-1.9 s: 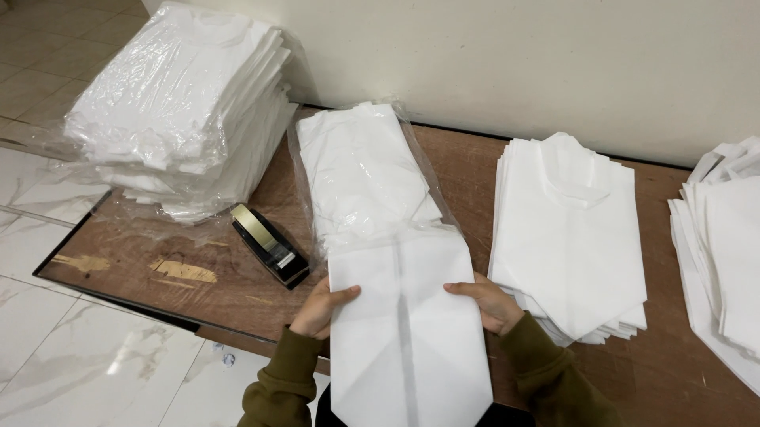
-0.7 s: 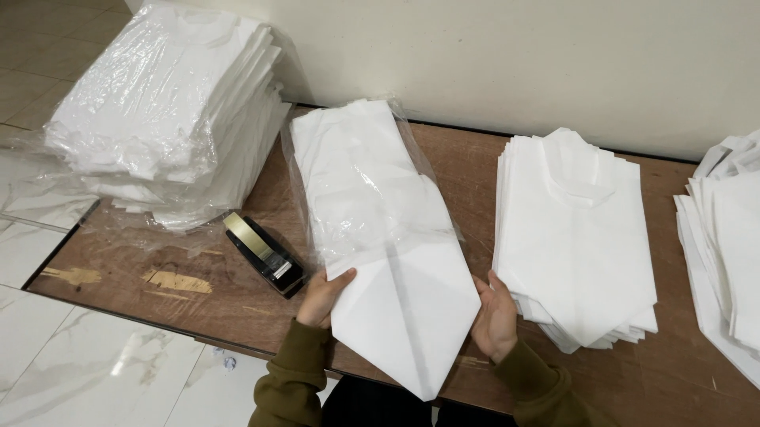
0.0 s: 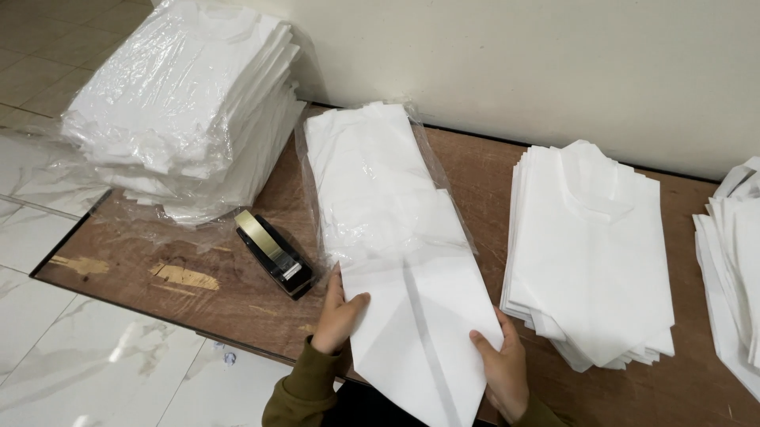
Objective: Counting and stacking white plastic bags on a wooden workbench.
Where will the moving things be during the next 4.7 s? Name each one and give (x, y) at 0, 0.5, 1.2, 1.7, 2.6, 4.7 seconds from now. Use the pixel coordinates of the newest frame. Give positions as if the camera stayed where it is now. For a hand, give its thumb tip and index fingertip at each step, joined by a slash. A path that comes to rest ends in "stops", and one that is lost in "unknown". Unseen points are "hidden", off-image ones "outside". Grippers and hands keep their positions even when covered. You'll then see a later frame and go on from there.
white folded tote bag: (410, 302) (406, 288) (402, 272) (410, 291) (400, 262) (400, 290)
left hand: (368, 296)/(344, 259) (357, 278)/(332, 263) (363, 276)/(355, 264) (365, 307)/(357, 279) (364, 273)/(328, 241) (364, 197)/(359, 201)
right hand: (473, 331)/(491, 308) (473, 314)/(472, 298) (466, 298)/(478, 267) (481, 326)/(493, 302) (461, 287)/(478, 264) (450, 324)/(465, 294)

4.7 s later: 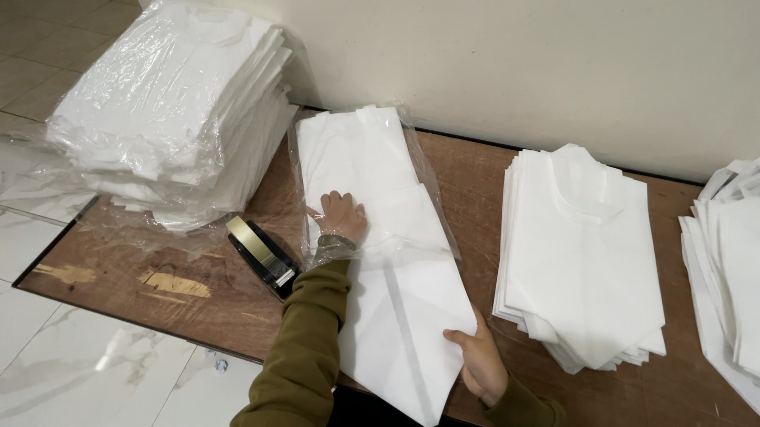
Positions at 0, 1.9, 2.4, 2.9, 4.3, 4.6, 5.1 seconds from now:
white folded tote bag: (394, 297) (399, 277) (396, 260) (397, 240) (385, 271) (388, 274) (381, 231)
left hand: (357, 203)/(352, 207) (323, 215)/(321, 198) (374, 237)/(354, 241) (318, 334)/(332, 347) (351, 272)/(350, 271) (342, 274)/(351, 275) (336, 278)/(355, 275)
right hand: (445, 331)/(459, 300) (446, 310)/(447, 289) (452, 290)/(442, 289) (479, 250)/(462, 236) (442, 282)/(434, 275) (441, 301)/(447, 282) (425, 257)/(445, 248)

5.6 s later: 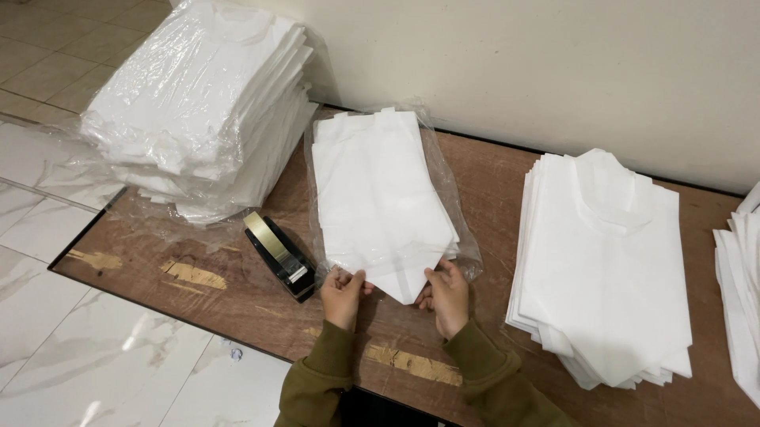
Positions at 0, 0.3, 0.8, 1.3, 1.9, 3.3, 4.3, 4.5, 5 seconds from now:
white folded tote bag: (382, 208) (381, 195) (379, 188) (370, 183) (374, 178) stops
white folded tote bag: (609, 268) (609, 268) (609, 268) (609, 268) (609, 268) (621, 267) (618, 295) (610, 290) (606, 278)
left hand: (361, 275)/(353, 272) (377, 271)/(342, 256) (397, 272)/(366, 248) (391, 267)/(388, 245) (398, 260)/(393, 243) (551, 291)/(527, 271) (542, 298)/(529, 283) (541, 298)/(524, 274) (542, 293)/(543, 265)
right hand: (428, 268)/(436, 262) (423, 270)/(437, 258) (408, 269)/(417, 253) (423, 234)/(427, 196) (425, 246)/(430, 197) (647, 320)/(690, 335) (701, 329)/(719, 319) (692, 329)/(707, 311) (660, 324)/(687, 307)

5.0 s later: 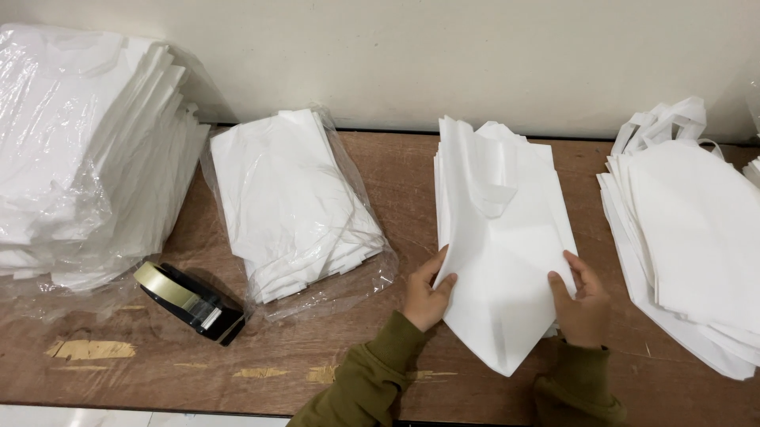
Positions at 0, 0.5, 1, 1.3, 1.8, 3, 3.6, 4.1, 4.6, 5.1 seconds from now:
white folded tote bag: (501, 247) (547, 241) (546, 238) (541, 245) (452, 338) (361, 372) (330, 346) (328, 360) (328, 332) (335, 347)
left hand: (453, 274)/(449, 247) (474, 295)/(479, 266) (452, 270)/(467, 261) (448, 271)/(460, 262) (402, 392)/(389, 340) (315, 399)/(307, 347) (277, 367)/(270, 322) (264, 388)/(257, 344) (274, 356)/(264, 321) (274, 375)/(260, 336)
right hand: (555, 275)/(573, 254) (564, 267)/(599, 252) (582, 269)/(622, 258) (578, 272)/(619, 260) (518, 353)/(533, 331) (425, 354)/(422, 325) (398, 333)/(404, 297) (400, 341)/(398, 308) (413, 356)/(413, 324) (423, 350)/(415, 309)

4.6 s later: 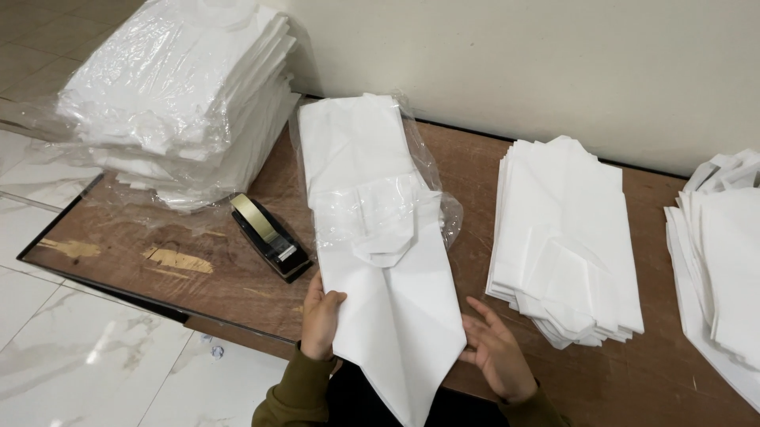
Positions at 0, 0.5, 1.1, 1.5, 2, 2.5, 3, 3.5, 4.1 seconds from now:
white folded tote bag: (387, 287) (394, 300) (392, 248) (371, 213) (366, 179) (362, 168) stops
left hand: (340, 295)/(334, 265) (342, 308)/(331, 274) (362, 287)/(356, 275) (354, 256)/(340, 247) (375, 243)/(371, 246) (368, 236)/(360, 236) (385, 242)/(384, 227) (387, 245)/(382, 226) (472, 262)/(460, 264)
right hand: (468, 320)/(467, 296) (477, 318)/(472, 283) (462, 266)/(469, 247) (426, 275)/(430, 265) (396, 232)/(405, 231) (393, 227)/(397, 203) (395, 188)/(390, 164) (379, 250)/(388, 213) (624, 274)/(640, 270)

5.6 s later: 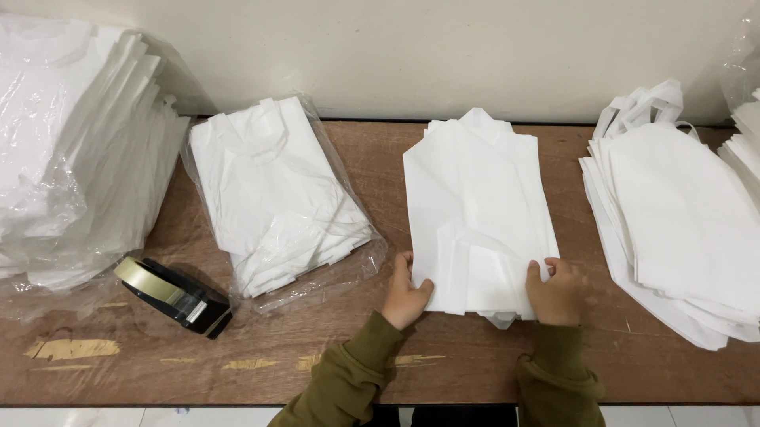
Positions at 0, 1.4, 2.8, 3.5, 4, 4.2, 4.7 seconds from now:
white folded tote bag: (477, 223) (469, 219) (387, 362) (346, 333) (323, 306) (310, 290) (297, 258)
left hand: (431, 281)/(421, 257) (416, 264)/(402, 228) outside/(388, 411) (307, 386)/(311, 359) (301, 412)/(297, 368) (293, 392)/(286, 358) (279, 355)/(270, 324)
right hand: (536, 264)/(548, 263) (519, 272)/(519, 251) (493, 359)/(479, 334) (438, 351)/(440, 315) (407, 325)/(414, 292) (408, 310)/(413, 290) (386, 308)/(400, 282)

